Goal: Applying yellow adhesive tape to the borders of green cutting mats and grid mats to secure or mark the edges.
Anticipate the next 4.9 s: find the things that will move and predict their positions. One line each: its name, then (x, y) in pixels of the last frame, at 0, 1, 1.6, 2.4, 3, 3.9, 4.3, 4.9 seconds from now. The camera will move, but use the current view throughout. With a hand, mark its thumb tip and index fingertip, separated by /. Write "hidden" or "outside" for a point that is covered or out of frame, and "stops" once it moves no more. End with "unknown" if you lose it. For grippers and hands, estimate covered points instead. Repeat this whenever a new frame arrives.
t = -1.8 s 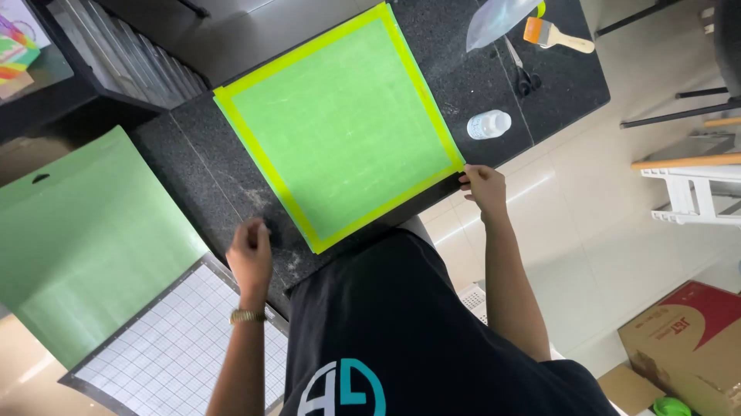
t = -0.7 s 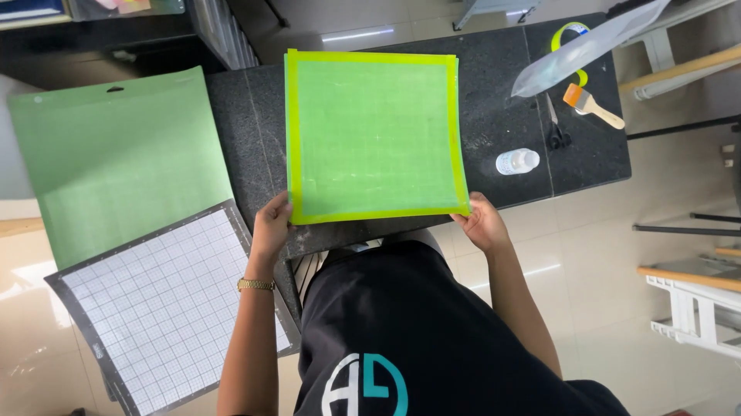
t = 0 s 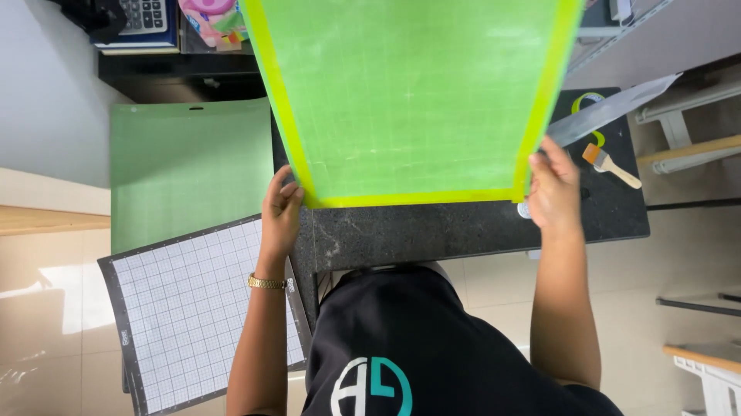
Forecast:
bright green cutting mat with yellow taped borders: (413, 72) (417, 164) (406, 178) stops
strip of yellow tape: (415, 198) (417, 253) (409, 250) stops
left hand: (297, 192)/(291, 168) (325, 240)/(323, 220) (325, 283)/(326, 278) (342, 264)/(345, 267) (330, 258)/(335, 261) (426, 274)/(427, 267) (465, 279)/(473, 268) (479, 284)/(488, 253)
right hand: (531, 156)/(537, 131) (513, 222)/(519, 209) (501, 260)/(497, 252) (487, 253)/(495, 248) (481, 247)/(485, 242) (486, 245)/(487, 248) stops

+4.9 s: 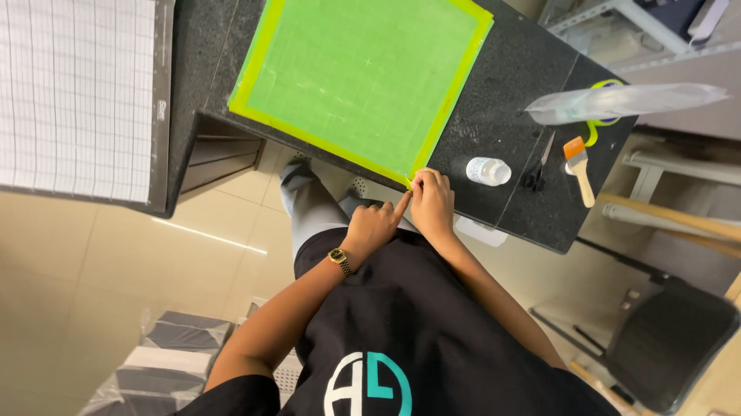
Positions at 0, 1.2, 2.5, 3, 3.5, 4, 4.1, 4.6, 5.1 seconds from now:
strip of yellow tape: (320, 144) (316, 143) (274, 98) (196, 29) (226, 41) (211, 33) (209, 26) outside (271, 26)
left hand: (386, 219)/(411, 193) (384, 215)/(407, 181) (370, 213)/(402, 180) (374, 212)/(402, 178) (262, 102)/(223, 63) (262, 70)/(211, 20) (269, 81)/(207, 27) (225, 56)/(224, 52) (156, 34)/(159, 12)
right hand: (415, 186)/(418, 187) (412, 173)/(412, 174) (211, 41)/(210, 34) outside (230, 10)/outside (287, 32)/(291, 15) (289, 22)/(295, 6) outside (407, 21)/outside

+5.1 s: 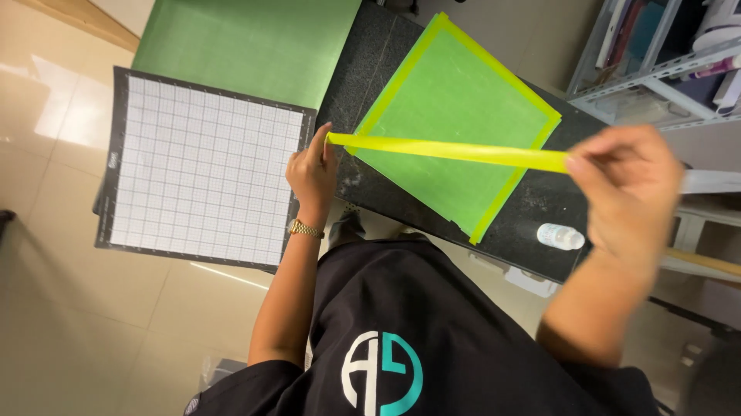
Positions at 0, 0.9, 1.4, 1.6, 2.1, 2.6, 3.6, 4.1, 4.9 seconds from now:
strip of yellow tape: (446, 150) (464, 320) (354, 325) (291, 280) (197, 115) (225, 88) (222, 84) (226, 85) (227, 88)
left hand: (323, 142)/(329, 127) (326, 216)/(322, 185) (231, 258)/(237, 255) (157, 236)/(163, 226) (73, 88)/(74, 83) (118, 59)/(120, 58) (120, 62)/(124, 63) (125, 64)/(127, 63) (130, 66)/(128, 62)
right hand: (566, 157)/(598, 147) (588, 410)/outside (461, 385)/(482, 373) (407, 323)/(418, 310) (308, 136)/(310, 133) (319, 108)/(327, 109) (319, 103)/(320, 104) (322, 103)/(322, 105) (322, 108)/(325, 110)

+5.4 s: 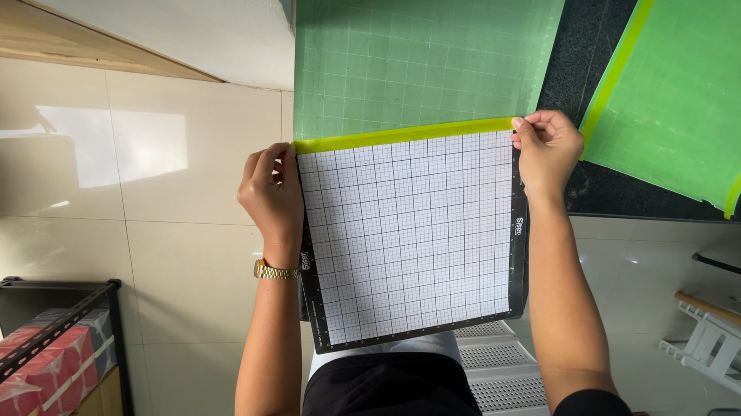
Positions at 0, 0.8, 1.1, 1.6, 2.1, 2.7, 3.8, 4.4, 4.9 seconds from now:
left hand: (287, 150)/(285, 146) (286, 149)/(272, 138) (269, 156)/(260, 140) (396, 169)/(379, 132) (395, 169)/(382, 131) (391, 169)/(394, 130) (387, 174)/(409, 134) stops
right hand: (517, 117)/(524, 121) (518, 116)/(524, 120) (515, 118)/(523, 120) (524, 120)/(533, 118) (526, 123)/(532, 123) (520, 121)/(527, 122) (516, 121)/(521, 122) (515, 120)/(524, 121) (495, 147)/(504, 126)

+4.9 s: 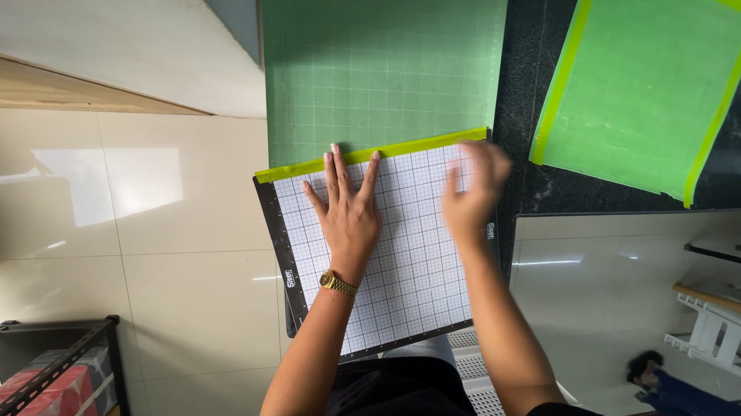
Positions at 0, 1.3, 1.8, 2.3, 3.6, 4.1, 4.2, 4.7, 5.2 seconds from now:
left hand: (364, 192)/(376, 154) (370, 189)/(375, 153) (340, 203)/(317, 168) (318, 211)/(243, 182) (489, 190)/(479, 147) stops
right hand: (457, 159)/(462, 141) (430, 161)/(419, 139) (373, 184)/(368, 157) (372, 185)/(368, 158) (484, 138)/(489, 130) (483, 137)/(487, 128) (483, 135)/(486, 128) (477, 137)/(483, 135) (477, 137)/(488, 120)

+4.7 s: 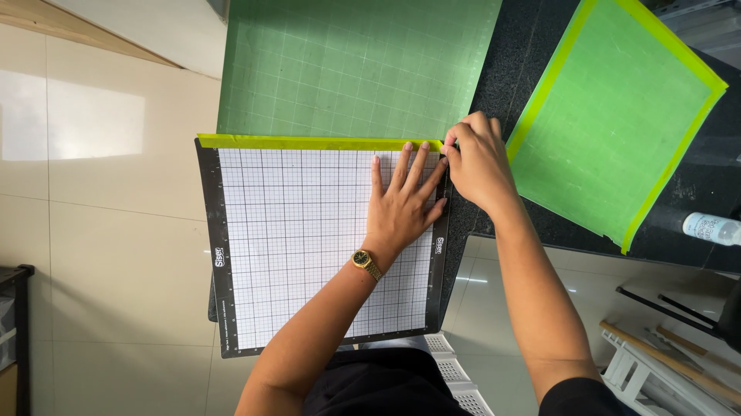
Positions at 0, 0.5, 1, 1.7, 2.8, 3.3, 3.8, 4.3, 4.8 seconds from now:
strip of yellow tape: (324, 143) (324, 143) (324, 143) (337, 213) (240, 359) (427, 349) (427, 349) (427, 349) hidden
white grid mat with black border: (329, 248) (329, 248) (329, 248) (323, 280) (309, 235) (305, 216) stops
left hand: (445, 201)/(445, 162) (445, 202)/(447, 162) (443, 202)/(443, 162) (351, 203)/(349, 175) (226, 267)/(186, 235) (497, 262)/(494, 236) (509, 247)/(499, 216) (510, 203)/(508, 170) outside
right hand: (446, 149)/(452, 148) (446, 149)/(460, 134) (436, 151)/(460, 142) (407, 366)/(407, 357) (543, 367)/(533, 363) (620, 301)/(609, 298) (720, 320)/(715, 309) outside outside

